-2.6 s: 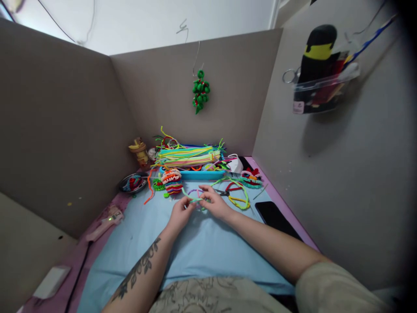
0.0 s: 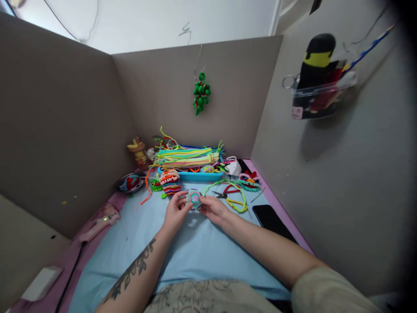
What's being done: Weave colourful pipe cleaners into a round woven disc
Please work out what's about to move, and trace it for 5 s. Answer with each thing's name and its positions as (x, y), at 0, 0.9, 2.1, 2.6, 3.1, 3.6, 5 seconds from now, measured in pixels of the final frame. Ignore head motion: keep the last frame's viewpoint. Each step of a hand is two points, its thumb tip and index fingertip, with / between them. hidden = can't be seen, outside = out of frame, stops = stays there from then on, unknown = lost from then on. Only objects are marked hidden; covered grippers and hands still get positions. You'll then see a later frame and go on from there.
right hand: (199, 198)/(202, 200) (198, 197)/(202, 203) (202, 198)/(203, 193) (200, 198)/(200, 194) (204, 197)/(198, 195) (201, 199)/(196, 198) (196, 211)/(191, 192)

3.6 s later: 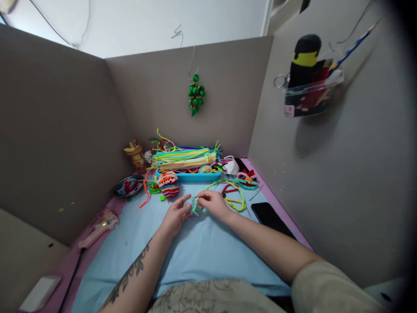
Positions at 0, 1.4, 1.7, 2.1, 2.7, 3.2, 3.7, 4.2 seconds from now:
left hand: (192, 205)/(191, 195) (187, 203)/(186, 193) (187, 203)/(186, 194) (185, 201)/(183, 192) (190, 204)/(187, 193) (191, 205)/(189, 194) (186, 201)/(182, 192) (195, 208)/(192, 202)
right hand: (199, 200)/(195, 199) (195, 212)/(189, 193) (197, 202)/(196, 199) (191, 221)/(190, 216) (196, 200)/(197, 198) (196, 201)/(197, 200) (199, 193)/(196, 193) (200, 197)/(200, 200)

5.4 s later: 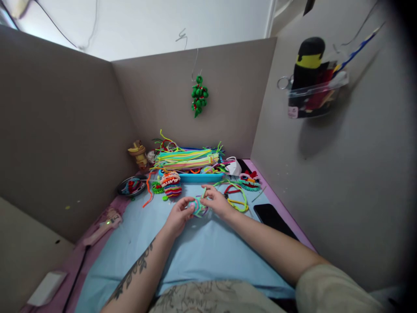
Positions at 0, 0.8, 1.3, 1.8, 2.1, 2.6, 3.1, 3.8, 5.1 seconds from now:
left hand: (196, 206)/(195, 201) (195, 204)/(192, 197) (194, 204)/(193, 195) (195, 207)/(196, 200) (196, 210)/(196, 201) (195, 209)/(195, 200) (196, 209)/(193, 199) (195, 209)/(194, 199) (201, 215)/(200, 199)
right hand: (200, 201)/(204, 202) (199, 196)/(203, 203) (201, 204)/(198, 201) (200, 204)/(200, 203) (200, 206)/(200, 203) (199, 203)/(199, 204) (198, 203)/(197, 207) (200, 207)/(198, 208) (200, 217)/(201, 213)

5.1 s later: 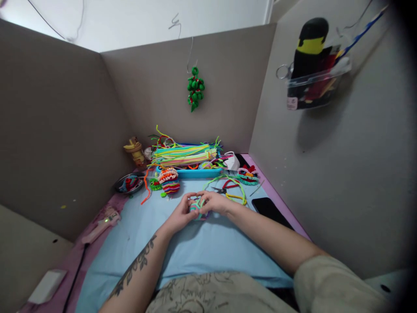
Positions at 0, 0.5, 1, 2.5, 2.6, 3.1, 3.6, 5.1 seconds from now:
pastel woven pipe cleaner disc: (196, 206) (196, 195) (194, 192) (195, 192) (194, 192) (191, 189) (191, 187) (195, 191)
left hand: (199, 210)/(198, 195) (188, 197)/(186, 193) (196, 204)/(188, 189) (192, 198)/(192, 198) (190, 199)/(189, 197) (192, 200)/(190, 196) (189, 198)/(188, 195) (187, 199)/(188, 194)
right hand: (198, 213)/(200, 208) (202, 188)/(204, 189) (199, 191)/(201, 191) (202, 189)/(204, 190) (202, 188)/(203, 186) (193, 201)/(197, 198) stops

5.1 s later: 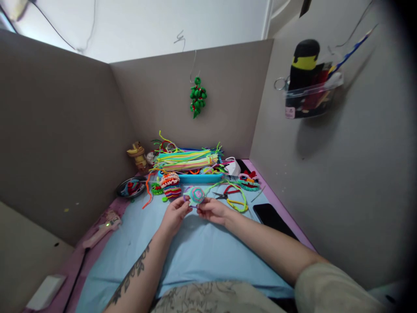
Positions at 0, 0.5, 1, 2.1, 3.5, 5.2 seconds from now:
pastel woven pipe cleaner disc: (197, 196) (194, 198) (192, 195) (191, 201) (191, 222) (199, 198)
left hand: (189, 203)/(189, 198) (190, 205)/(192, 200) (186, 201)/(187, 194) (188, 213)/(190, 193) (194, 209)/(192, 214) (196, 205)/(193, 194)
right hand: (197, 207)/(198, 204) (198, 210)/(197, 206) (198, 205)/(197, 202) (202, 198)/(204, 197) (199, 211)/(197, 210) unknown

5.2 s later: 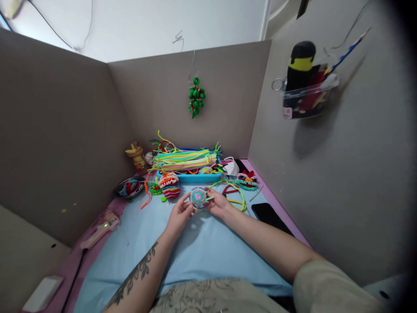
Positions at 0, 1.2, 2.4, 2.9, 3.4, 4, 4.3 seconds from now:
pastel woven pipe cleaner disc: (198, 197) (187, 214) (191, 202) (191, 198) (191, 198) (188, 196) (183, 195)
left hand: (195, 205)/(192, 194) (185, 204)/(183, 200) (186, 200)/(184, 196) (192, 204)/(187, 197) (192, 203)/(186, 197) (188, 201)/(182, 196) (184, 199)/(177, 195)

